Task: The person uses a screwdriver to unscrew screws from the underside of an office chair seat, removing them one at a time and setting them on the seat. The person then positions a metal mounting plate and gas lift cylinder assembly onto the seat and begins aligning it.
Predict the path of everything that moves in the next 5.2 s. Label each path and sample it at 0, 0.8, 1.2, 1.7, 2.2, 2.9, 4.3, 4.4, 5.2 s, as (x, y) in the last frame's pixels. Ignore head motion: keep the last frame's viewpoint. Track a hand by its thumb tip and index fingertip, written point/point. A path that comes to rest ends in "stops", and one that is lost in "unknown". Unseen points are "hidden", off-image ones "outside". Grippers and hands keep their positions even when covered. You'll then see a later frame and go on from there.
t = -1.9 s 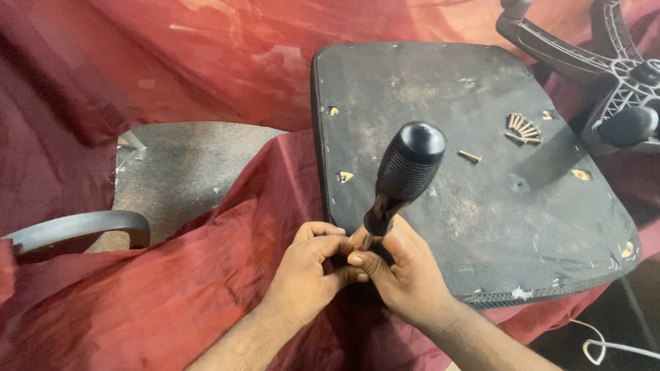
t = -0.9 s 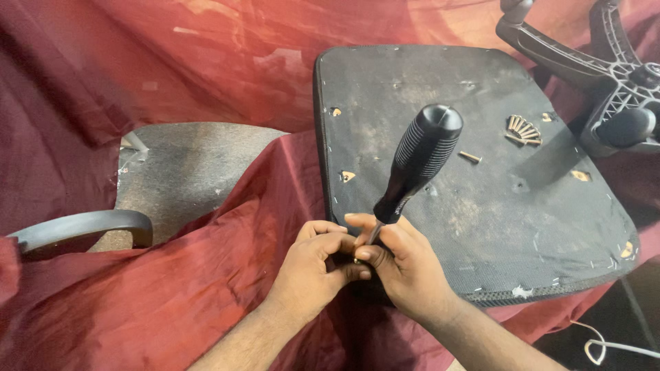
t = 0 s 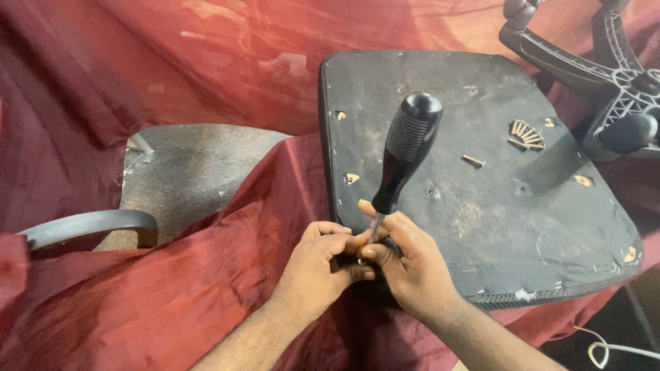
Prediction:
black-handled screwdriver: (395, 177) (400, 182) (408, 186) (402, 192) (391, 189) (394, 181) (400, 199) (399, 200) (422, 184)
left hand: (371, 276)/(366, 245) (371, 277)/(366, 252) (372, 277)/(363, 250) (370, 276)/(364, 251) (370, 272)/(365, 252) (370, 276)/(365, 248) (363, 264)/(366, 248) stops
right hand: (369, 248)/(362, 223) (370, 248)/(366, 236) (368, 250)/(369, 226) (365, 250)/(364, 244) (358, 256)/(360, 243) (370, 248)/(364, 212) (361, 251)/(362, 245) (361, 252)/(362, 244) (364, 245)/(366, 244)

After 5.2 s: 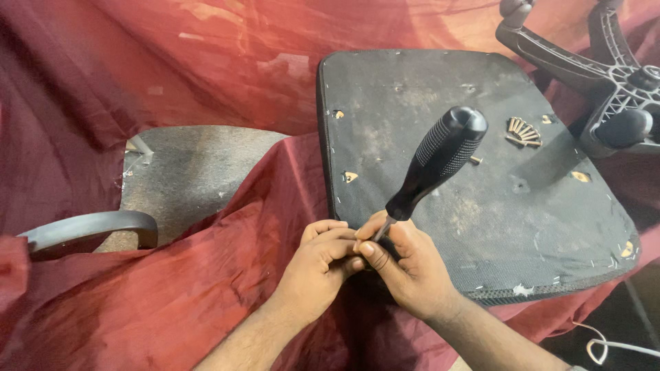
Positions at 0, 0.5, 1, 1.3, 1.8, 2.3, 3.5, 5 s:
black-handled screwdriver: (419, 183) (408, 189) (410, 182) (406, 177) (400, 176) (409, 163) (415, 166) (396, 170)
left hand: (366, 265)/(370, 249) (370, 268)/(355, 255) (370, 267)/(371, 243) (370, 268)/(372, 241) (368, 264)/(360, 254) (366, 267)/(371, 245) (369, 262)/(362, 248) (365, 264)/(368, 252)
right hand: (362, 245)/(364, 244) (360, 246)/(366, 253) (368, 243)/(368, 241) (373, 243)/(366, 221) (360, 243)/(369, 238) (368, 238)/(364, 221) (364, 238)/(363, 224) (358, 244)/(363, 244)

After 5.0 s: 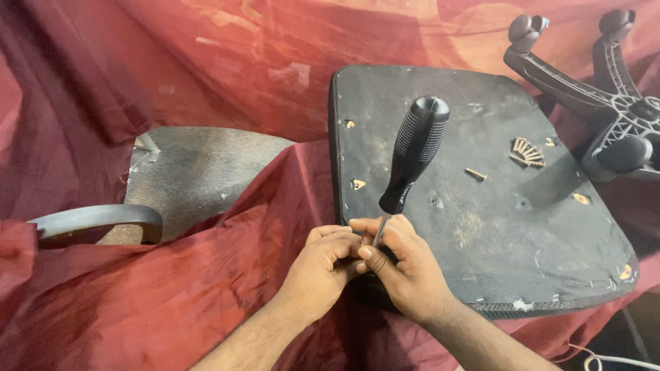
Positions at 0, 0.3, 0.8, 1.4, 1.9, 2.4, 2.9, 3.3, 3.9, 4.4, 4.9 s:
black-handled screwdriver: (403, 177) (406, 181) (385, 186) (399, 202) (414, 187) (413, 181) (392, 189) (401, 182) (402, 177) (410, 190) (418, 176)
left hand: (367, 269)/(371, 257) (364, 268)/(365, 258) (362, 266)/(358, 251) (365, 269)/(356, 248) (372, 267)/(360, 255) (369, 268)/(369, 248) (368, 266)/(361, 250) (366, 268)/(353, 259) (373, 274)/(365, 259) (371, 274)/(365, 256) (373, 272)/(369, 255)
right hand: (363, 248)/(367, 248) (363, 249)/(361, 238) (360, 251)/(357, 242) (360, 250)/(357, 243) (363, 247)/(358, 239) (369, 248)/(368, 235) (372, 248)/(361, 236) (363, 249)/(365, 242) (369, 251)/(366, 232) (369, 252)/(367, 242) (375, 250)/(368, 220)

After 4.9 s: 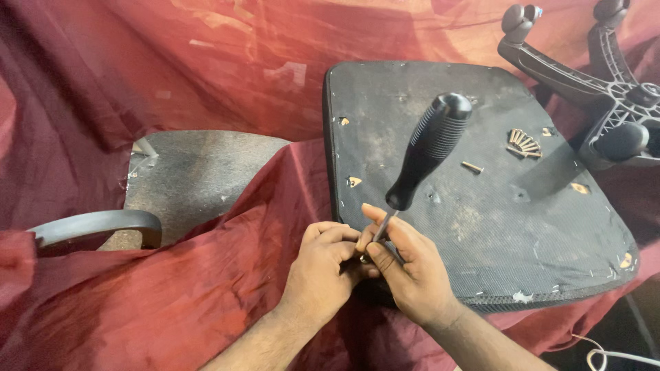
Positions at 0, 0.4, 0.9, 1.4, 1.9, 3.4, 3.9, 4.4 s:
black-handled screwdriver: (415, 172) (433, 183) (414, 185) (409, 174) (416, 168) (410, 197) (428, 178) (420, 186)
left hand: (372, 270)/(368, 253) (366, 267)/(360, 254) (364, 269)/(371, 255) (371, 267)/(354, 257) (362, 266)/(367, 262) (361, 262)/(347, 254) (360, 262)/(363, 257) (364, 259)/(351, 253)
right hand: (374, 248)/(366, 218) (367, 246)/(362, 220) (366, 246)/(360, 215) (368, 245)/(360, 207) (370, 243)/(361, 220) (358, 248)/(349, 239) (365, 242)/(359, 225) (365, 243)/(356, 231)

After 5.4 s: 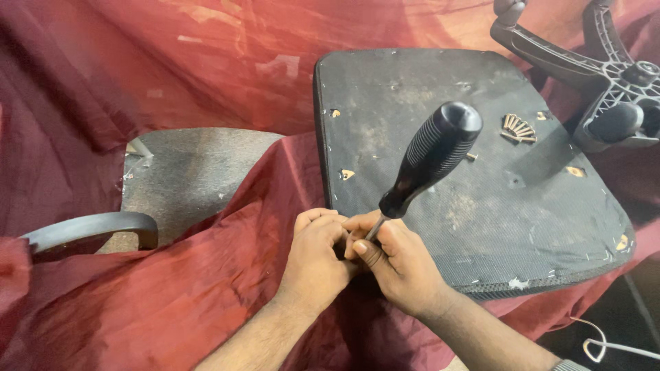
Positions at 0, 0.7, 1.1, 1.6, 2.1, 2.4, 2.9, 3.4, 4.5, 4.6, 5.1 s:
black-handled screwdriver: (412, 181) (428, 180) (432, 180) (430, 174) (400, 152) (368, 167) (424, 172) (403, 167) (413, 179) (421, 173) (411, 150)
left hand: (359, 259)/(346, 251) (352, 256)/(355, 254) (356, 258)/(345, 249) (362, 256)/(357, 255) (365, 258)/(356, 254) (368, 258)/(355, 245) (370, 259)/(348, 253) (366, 265)/(367, 249) (363, 263)/(346, 251) (368, 264)/(346, 248) (364, 261)/(359, 249)
right hand: (357, 241)/(351, 233) (360, 238)/(352, 227) (359, 239)/(349, 223) (359, 239)/(350, 217) (362, 243)/(358, 208) (362, 241)/(359, 231) (359, 241)/(364, 234) (372, 237)/(367, 231) (366, 237)/(365, 230) (368, 238)/(364, 217) (361, 235)/(365, 220)

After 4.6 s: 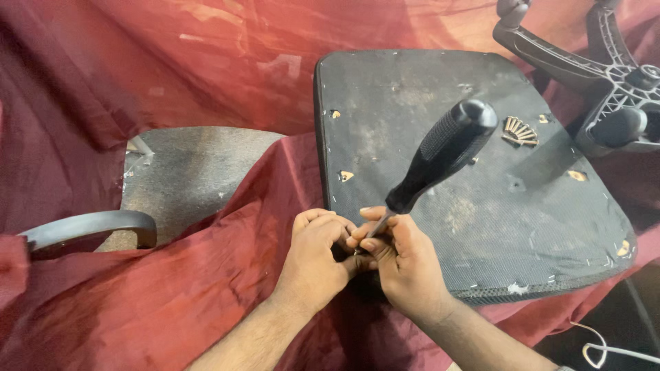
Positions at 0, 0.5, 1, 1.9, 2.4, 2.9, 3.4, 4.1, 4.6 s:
black-handled screwdriver: (422, 175) (412, 152) (420, 159) (433, 174) (444, 176) (449, 181) (459, 186) (539, 166) (527, 170)
brass screw: (357, 253) (360, 252) (359, 251) (356, 248) (356, 246) (355, 247) (354, 250) (397, 238) (437, 200)
left hand: (369, 265)/(346, 250) (364, 263)/(359, 251) (369, 266)/(348, 258) (364, 259)/(351, 246) (360, 260)/(359, 248) (360, 257)/(349, 246) (366, 255)/(349, 247) (393, 236)/(402, 228) (430, 200)/(442, 196)
right hand: (369, 239)/(365, 219) (362, 236)/(366, 221) (368, 233)/(360, 205) (359, 237)/(355, 223) (362, 235)/(357, 223) (360, 235)/(356, 215) (362, 236)/(357, 216) (466, 211)/(456, 206) (535, 215)/(544, 226)

